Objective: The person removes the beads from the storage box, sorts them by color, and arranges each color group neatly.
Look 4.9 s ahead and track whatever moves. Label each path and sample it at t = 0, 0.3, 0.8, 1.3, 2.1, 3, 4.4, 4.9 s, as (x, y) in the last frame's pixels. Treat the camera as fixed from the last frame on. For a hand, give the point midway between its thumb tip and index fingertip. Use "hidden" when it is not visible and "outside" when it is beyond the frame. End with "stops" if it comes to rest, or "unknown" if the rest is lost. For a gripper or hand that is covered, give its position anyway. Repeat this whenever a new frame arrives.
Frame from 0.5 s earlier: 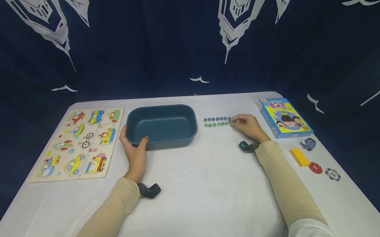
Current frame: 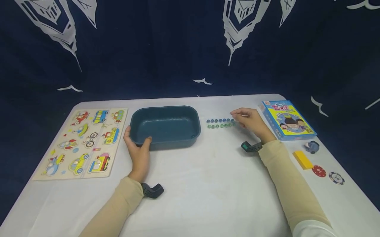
blue glass bead: hidden hidden hidden hidden (179, 133) (236, 114) (236, 119) (236, 119)
right hand: (236, 115) (213, 118) (177, 132) (180, 139) (182, 130) (239, 112) (243, 110) (204, 116)

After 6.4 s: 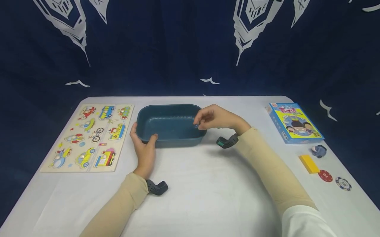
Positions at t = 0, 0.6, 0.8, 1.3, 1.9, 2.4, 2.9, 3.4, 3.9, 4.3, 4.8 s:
blue glass bead: (197, 126) (245, 108) (249, 111) (248, 118) stops
green glass bead: hidden hidden hidden hidden hidden hidden hidden hidden hidden (186, 133) (215, 123)
right hand: (202, 127) (250, 108) (253, 111) (252, 118) (251, 118) (240, 104) (197, 123) (190, 138) (197, 137) (192, 134) (220, 124)

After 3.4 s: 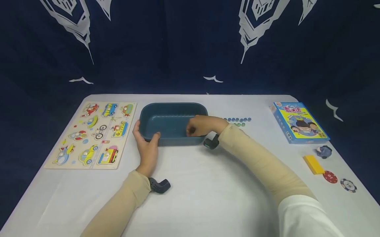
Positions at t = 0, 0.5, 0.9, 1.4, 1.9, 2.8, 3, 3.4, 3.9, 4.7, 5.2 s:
green glass bead: hidden hidden (190, 132) (218, 122) (252, 121) (249, 123) stops
green glass bead: hidden hidden hidden hidden hidden hidden hidden hidden hidden (184, 136) (216, 120)
right hand: (193, 137) (200, 136) (195, 133) (224, 123) (256, 122) (255, 121) (250, 116) (216, 121) (196, 136) (189, 136) (220, 122)

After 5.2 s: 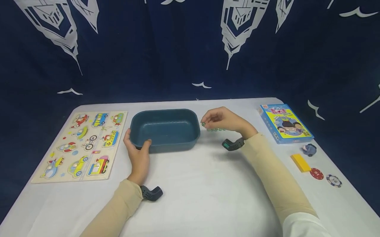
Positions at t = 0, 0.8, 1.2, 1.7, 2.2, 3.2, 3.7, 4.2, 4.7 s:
green glass bead: (203, 124) (243, 123) (242, 125) stops
green glass bead: hidden hidden hidden hidden hidden hidden hidden (185, 130) (228, 111)
right hand: (208, 125) (248, 125) (247, 127) (246, 123) (230, 115) (189, 141) (191, 141) (190, 131) (232, 113)

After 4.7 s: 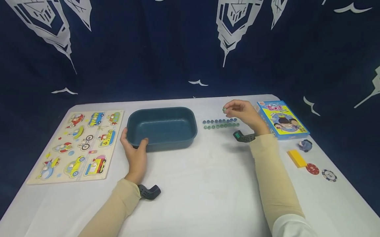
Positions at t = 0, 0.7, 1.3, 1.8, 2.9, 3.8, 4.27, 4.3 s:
green glass bead: (224, 109) (243, 122) (243, 124) stops
right hand: (229, 111) (248, 122) (248, 125) (247, 125) (202, 118) (188, 138) (191, 124) (192, 122)

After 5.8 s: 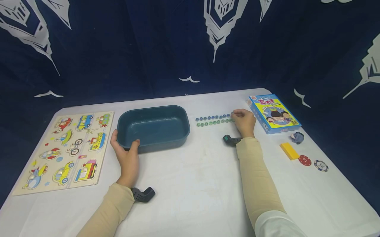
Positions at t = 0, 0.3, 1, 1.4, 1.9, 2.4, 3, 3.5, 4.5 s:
blue glass bead: hidden hidden hidden hidden hidden hidden hidden (144, 141) (171, 117)
right hand: (237, 113) (237, 114) (238, 111) (219, 100) (174, 130) (163, 142) (150, 146) (152, 148) (176, 118)

